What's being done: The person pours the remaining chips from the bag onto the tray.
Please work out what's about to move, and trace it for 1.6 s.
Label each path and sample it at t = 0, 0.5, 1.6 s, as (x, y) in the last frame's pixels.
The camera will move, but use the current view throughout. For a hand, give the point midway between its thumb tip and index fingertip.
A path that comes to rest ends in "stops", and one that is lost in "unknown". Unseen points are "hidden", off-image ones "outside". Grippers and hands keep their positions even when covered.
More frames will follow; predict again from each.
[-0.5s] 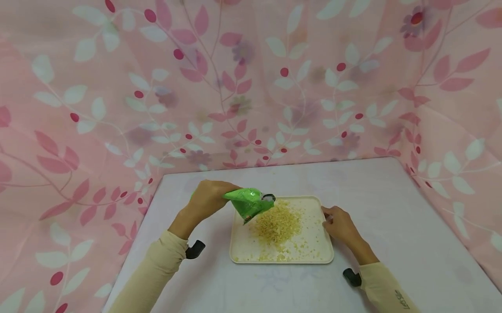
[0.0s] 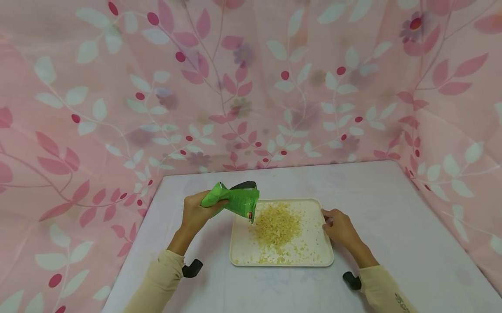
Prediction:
green chip bag: (236, 200) (227, 228) (224, 226)
left hand: (222, 203) (215, 220) (211, 220)

